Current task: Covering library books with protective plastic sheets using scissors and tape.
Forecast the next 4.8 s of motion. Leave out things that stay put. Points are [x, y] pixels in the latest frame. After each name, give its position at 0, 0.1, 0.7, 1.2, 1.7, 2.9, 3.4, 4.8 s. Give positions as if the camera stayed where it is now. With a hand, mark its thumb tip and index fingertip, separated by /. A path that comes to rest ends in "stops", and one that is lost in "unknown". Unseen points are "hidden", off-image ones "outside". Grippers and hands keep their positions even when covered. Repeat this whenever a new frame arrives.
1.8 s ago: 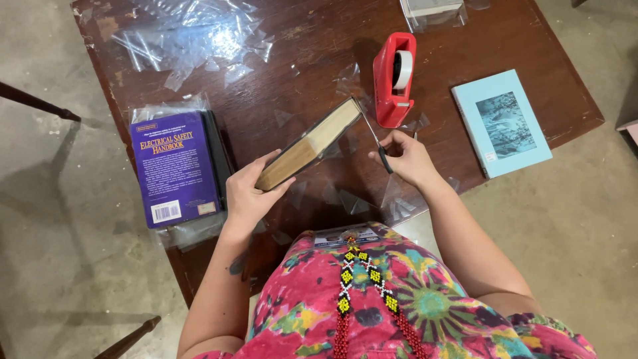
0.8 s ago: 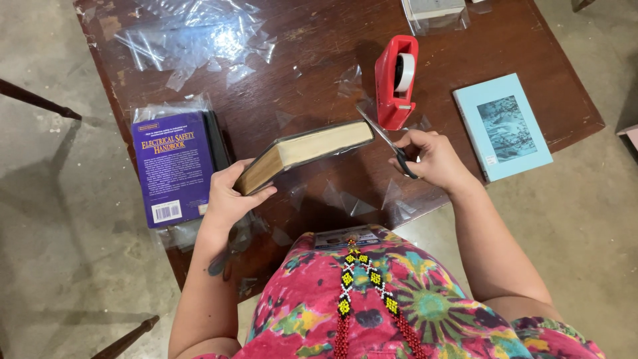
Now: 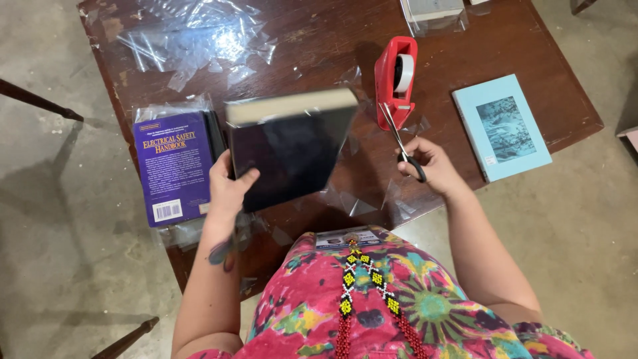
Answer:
black hardcover book: [291, 150] [281, 136] [279, 125] [282, 145] [303, 120] [289, 124] [277, 119] [344, 193]
black-handled scissors: [402, 147] [391, 144] [343, 198] [318, 219] [329, 229] [361, 221] [370, 209] hidden
left hand: [259, 169]/[246, 148] [242, 151]/[253, 141] [293, 119]/[330, 135] [316, 120]/[349, 129] [313, 110]/[338, 118] [274, 80]/[274, 68] [266, 90]/[263, 80] [346, 156]/[355, 120]
right hand: [399, 167]/[402, 156] [394, 161]/[385, 152] [372, 207]/[338, 192] [352, 225]/[326, 205] [369, 236]/[349, 213] [401, 233]/[380, 213] [401, 221]/[386, 204] [366, 166]/[376, 135]

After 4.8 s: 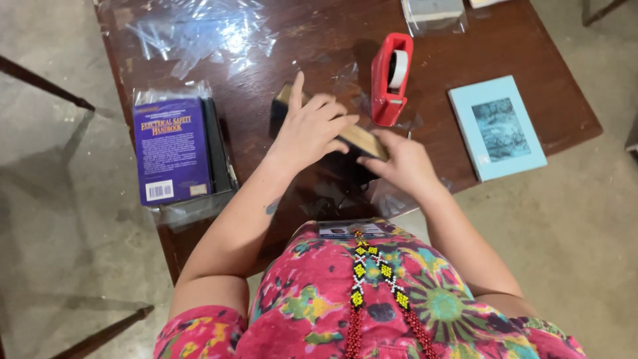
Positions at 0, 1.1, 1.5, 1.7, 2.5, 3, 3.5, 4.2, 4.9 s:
black hardcover book: [331, 138] [472, 120] [470, 127] [505, 139] stops
purple Electrical Safety Handbook: [172, 151] [172, 151] [172, 151] [172, 151] [187, 141] [237, 150] [282, 160] [281, 137] [307, 156]
black-handled scissors: hidden [329, 168] [329, 168] [329, 168] [329, 168] [329, 168] [350, 163] [348, 152] [353, 137]
left hand: [344, 151]/[354, 117] [414, 164]/[393, 147] [394, 158]/[362, 137] [357, 146]/[323, 129] [209, 154]/[175, 148] [280, 172]/[251, 156] [296, 164]/[288, 151] [297, 149]/[278, 129] [283, 137]/[256, 131]
right hand: [362, 161]/[373, 132] [480, 143]/[478, 139] [446, 133]/[457, 112] [400, 133]/[402, 108] [301, 172]/[298, 158] [307, 146]/[303, 142] [349, 171]/[362, 166] [352, 165]/[350, 153] [341, 150]/[336, 135]

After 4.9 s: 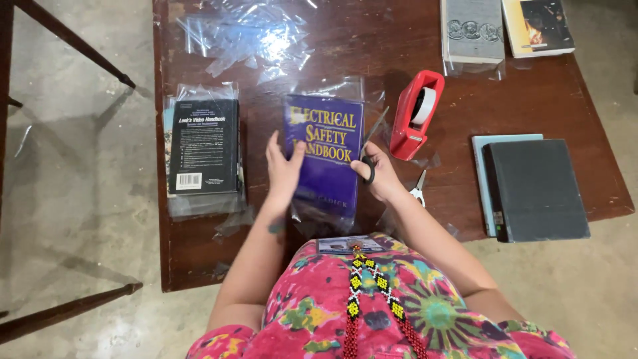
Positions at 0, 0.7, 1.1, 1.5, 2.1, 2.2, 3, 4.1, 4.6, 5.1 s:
purple Electrical Safety Handbook: [324, 157] [320, 161] [322, 165] [324, 169] [320, 168] [320, 168] [321, 171] [339, 147] [332, 167] [332, 174]
black-handled scissors: [368, 148] [389, 142] [389, 145] [389, 144] [385, 153] [385, 153] [385, 152] [390, 129] [391, 161] [405, 154]
left hand: [299, 143]/[275, 132] [299, 156]/[290, 145] [299, 158]/[294, 148] [301, 161]/[296, 152] [298, 160]/[294, 152] [298, 160]/[293, 152] [298, 162]/[294, 154] [299, 150]/[288, 132] [307, 162]/[310, 152] [310, 171]/[311, 160]
right hand: [352, 163]/[349, 149] [371, 167]/[373, 146] [371, 165]/[375, 149] [371, 160]/[376, 146] [368, 175]/[371, 157] [368, 176]/[371, 157] [369, 171]/[372, 156] [376, 143]/[362, 143] [371, 187]/[363, 172] [379, 175]/[381, 149]

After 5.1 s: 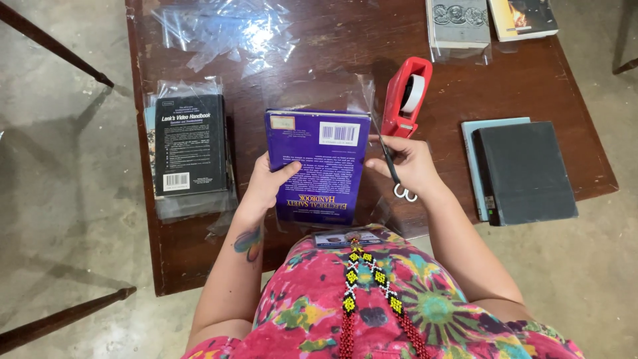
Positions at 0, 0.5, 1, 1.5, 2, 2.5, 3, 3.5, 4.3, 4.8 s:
purple Electrical Safety Handbook: [317, 168] [317, 170] [317, 172] [319, 173] [313, 171] [313, 172] [318, 173] [307, 164] [302, 162] [317, 173]
black-handled scissors: [383, 146] [386, 145] [385, 145] [384, 143] [383, 156] [383, 156] [384, 152] [381, 150] [400, 144] [362, 162]
left hand: [299, 164]/[300, 153] [299, 167]/[300, 153] [299, 169]/[299, 155] [299, 171]/[300, 157] [295, 168]/[296, 154] [295, 170]/[295, 155] [298, 173]/[300, 157] [288, 159]/[290, 151] [283, 162]/[284, 147] [318, 155]/[295, 133]
right hand: [369, 166]/[370, 139] [371, 162]/[376, 137] [368, 160]/[374, 142] [374, 152]/[376, 140] [370, 169]/[371, 149] [370, 171]/[371, 152] [371, 164]/[374, 148] [367, 166]/[368, 149] [383, 156]/[387, 135] [349, 170]/[347, 166]

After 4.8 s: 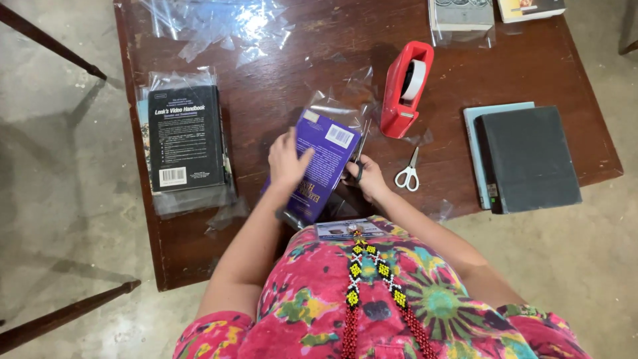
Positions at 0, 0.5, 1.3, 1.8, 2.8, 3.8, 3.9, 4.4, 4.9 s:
purple Electrical Safety Handbook: [314, 168] [335, 178] [328, 171] [324, 177] [313, 170] [335, 155] [337, 154] [342, 152] [350, 148]
black-handled scissors: [360, 156] [383, 154] [360, 133] [347, 127] [326, 147] [268, 179] [267, 178] [327, 173] [421, 166]
left hand: [314, 150]/[290, 127] [334, 173]/[342, 140] [327, 101]/[324, 102] [322, 109]/[319, 108] [284, 128]/[279, 126] [264, 144]/[269, 143] [265, 144]/[271, 144] [267, 144]/[275, 142] [290, 166]/[294, 156]
right hand: [347, 164]/[345, 160] [370, 169]/[371, 161] [349, 152]/[351, 139] [341, 150]/[348, 140] [327, 165]/[332, 157] [286, 187]/[287, 182] [286, 186]/[287, 181] [332, 175]/[350, 163] [409, 181]/[433, 175]

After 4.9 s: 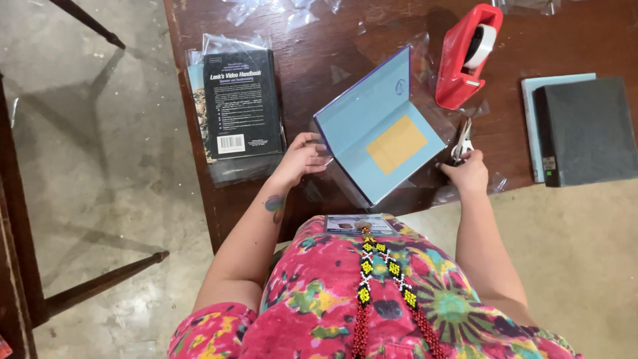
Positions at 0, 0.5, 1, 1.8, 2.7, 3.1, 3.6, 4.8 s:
purple Electrical Safety Handbook: [379, 130] [382, 126] [354, 130] [352, 133] [359, 133] [366, 142] [360, 140] [349, 150]
black-handled scissors: [460, 150] [456, 172] [456, 172] [456, 172] [456, 172] [456, 172] [456, 172] [456, 165]
left hand: [315, 149]/[319, 138] [330, 140]/[327, 139] [306, 122]/[305, 119] [308, 116]/[303, 121] [316, 117]/[308, 122] [320, 128]/[311, 131] [316, 116]/[308, 104] [376, 82]/[372, 78]
right hand: [439, 164]/[466, 158] [361, 151]/[368, 146] [468, 89]/[467, 92] [449, 108]/[441, 116] [367, 130]/[352, 96] [326, 107]/[330, 76] [434, 86]/[452, 53] [420, 182]/[435, 175]

